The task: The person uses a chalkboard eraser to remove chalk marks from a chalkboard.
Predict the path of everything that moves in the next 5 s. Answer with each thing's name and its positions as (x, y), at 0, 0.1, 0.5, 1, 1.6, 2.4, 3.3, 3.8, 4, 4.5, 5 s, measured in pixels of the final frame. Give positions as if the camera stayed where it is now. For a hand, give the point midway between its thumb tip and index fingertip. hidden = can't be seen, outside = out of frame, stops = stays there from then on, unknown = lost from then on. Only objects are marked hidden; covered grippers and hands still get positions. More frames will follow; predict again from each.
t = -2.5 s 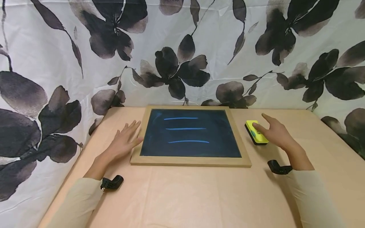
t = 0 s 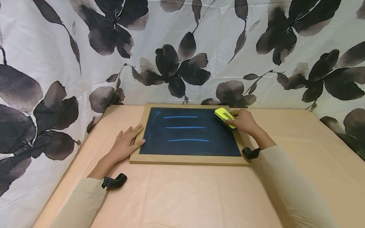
yellow chalkboard eraser: (226, 118) (225, 118) (216, 115) (209, 115) (200, 115) (188, 114) (173, 112) (169, 113) (168, 114) (183, 114) (207, 115)
right hand: (232, 117) (230, 116) (221, 114) (214, 114) (206, 113) (194, 113) (179, 112) (174, 113) (174, 113) (188, 113) (212, 113)

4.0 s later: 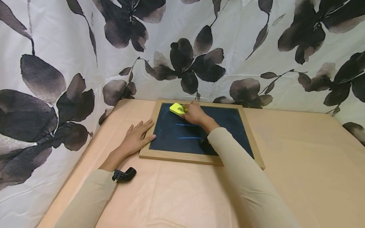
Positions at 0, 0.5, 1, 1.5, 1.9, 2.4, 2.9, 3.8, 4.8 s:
yellow chalkboard eraser: (179, 111) (194, 111) (220, 114) (223, 112) (214, 111) (201, 110) (188, 110) (180, 112) (215, 114)
right hand: (185, 110) (200, 111) (225, 112) (228, 111) (218, 109) (206, 109) (194, 109) (186, 111) (219, 112)

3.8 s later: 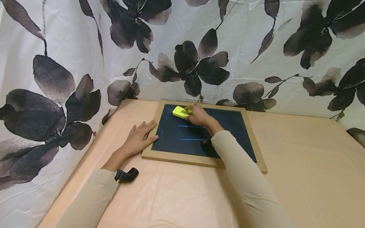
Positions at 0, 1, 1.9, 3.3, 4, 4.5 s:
yellow chalkboard eraser: (184, 113) (218, 117) (229, 123) (215, 123) (200, 122) (192, 121)
right hand: (189, 113) (223, 115) (233, 121) (220, 121) (204, 120) (196, 119)

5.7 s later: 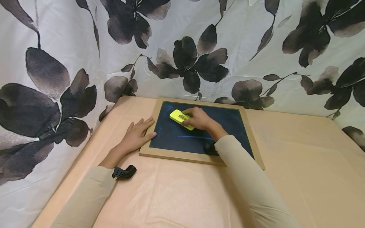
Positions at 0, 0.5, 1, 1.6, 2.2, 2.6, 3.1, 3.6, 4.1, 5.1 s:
yellow chalkboard eraser: (182, 120) (187, 122) (210, 122) (226, 123) (208, 120) (194, 119) (175, 121) (178, 124) (208, 123) (225, 132)
right hand: (186, 117) (190, 120) (214, 120) (230, 122) (213, 119) (199, 117) (180, 119) (181, 122) (212, 121) (227, 129)

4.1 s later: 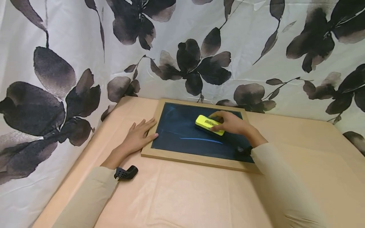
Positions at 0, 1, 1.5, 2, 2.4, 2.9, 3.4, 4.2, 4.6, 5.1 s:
yellow chalkboard eraser: (210, 125) (226, 135) (218, 135) (205, 133) (193, 132) (180, 130) (185, 134) (229, 137) (230, 137) (213, 130)
right hand: (214, 123) (228, 132) (220, 132) (207, 130) (195, 128) (181, 127) (186, 132) (230, 134) (231, 133) (215, 127)

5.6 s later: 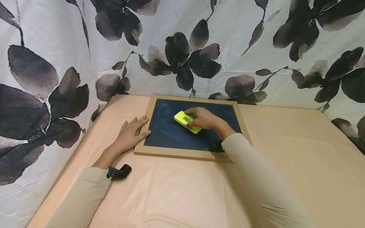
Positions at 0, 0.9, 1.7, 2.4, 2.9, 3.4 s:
yellow chalkboard eraser: (188, 122) (174, 127) (190, 133) (218, 128) (250, 116) (265, 125)
right hand: (189, 119) (176, 125) (190, 133) (220, 125) (254, 112) (270, 121)

